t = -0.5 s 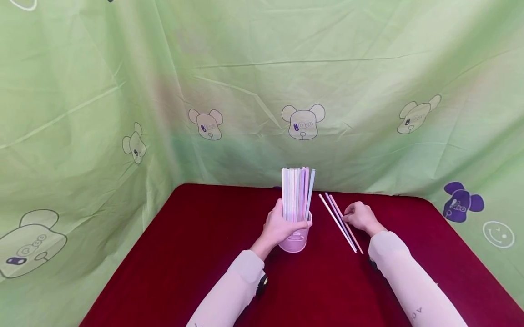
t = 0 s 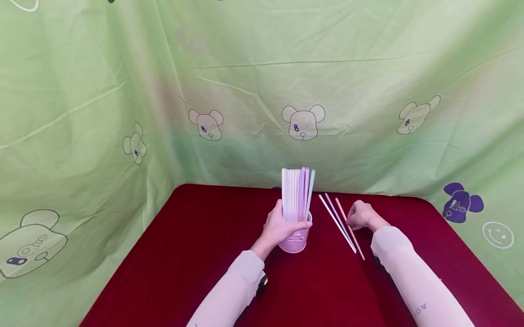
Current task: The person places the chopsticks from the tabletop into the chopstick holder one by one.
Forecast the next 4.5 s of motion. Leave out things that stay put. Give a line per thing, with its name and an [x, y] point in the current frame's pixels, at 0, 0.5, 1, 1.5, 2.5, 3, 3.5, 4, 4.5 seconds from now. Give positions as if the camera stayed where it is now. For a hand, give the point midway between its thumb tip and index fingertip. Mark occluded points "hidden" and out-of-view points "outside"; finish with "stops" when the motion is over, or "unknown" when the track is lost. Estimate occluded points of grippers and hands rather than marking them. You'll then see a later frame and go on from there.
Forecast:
peach-orange chopstick: [350, 229] [355, 230] [351, 201] [335, 178] [310, 193] stops
right hand: [356, 225] [362, 226] [357, 197] [341, 175] [315, 204] [317, 201] [332, 194] [344, 214] [346, 218]

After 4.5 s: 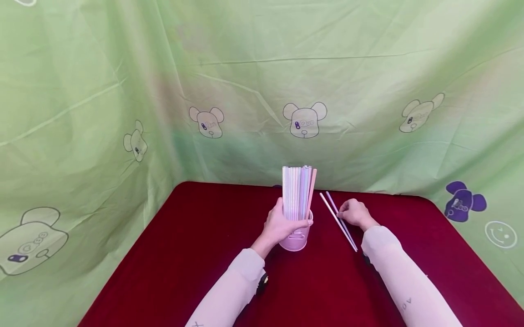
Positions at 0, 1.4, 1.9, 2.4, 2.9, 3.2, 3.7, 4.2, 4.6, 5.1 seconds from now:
lavender chopstick: [342, 221] [344, 188] [330, 174] [317, 186] [312, 195] stops
pale cream chopstick: [338, 223] [338, 223] [338, 223] [338, 223] [338, 223] [338, 223] [338, 223] [338, 223] [333, 232] [344, 232]
right hand: [347, 217] [351, 185] [337, 173] [321, 192] [316, 207] [322, 197] [335, 195] [339, 216] [339, 220] [351, 221]

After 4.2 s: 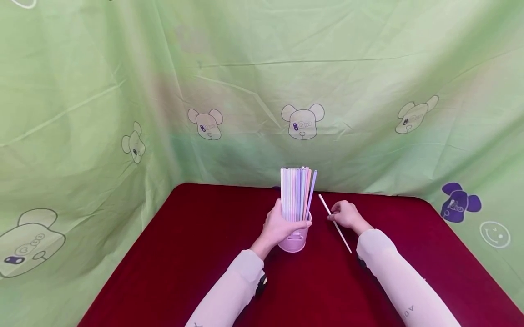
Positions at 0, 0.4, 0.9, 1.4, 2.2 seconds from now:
pale cream chopstick: [335, 223] [334, 223] [344, 222] [351, 185] [319, 182]
right hand: [337, 216] [338, 221] [349, 221] [349, 186] [320, 189]

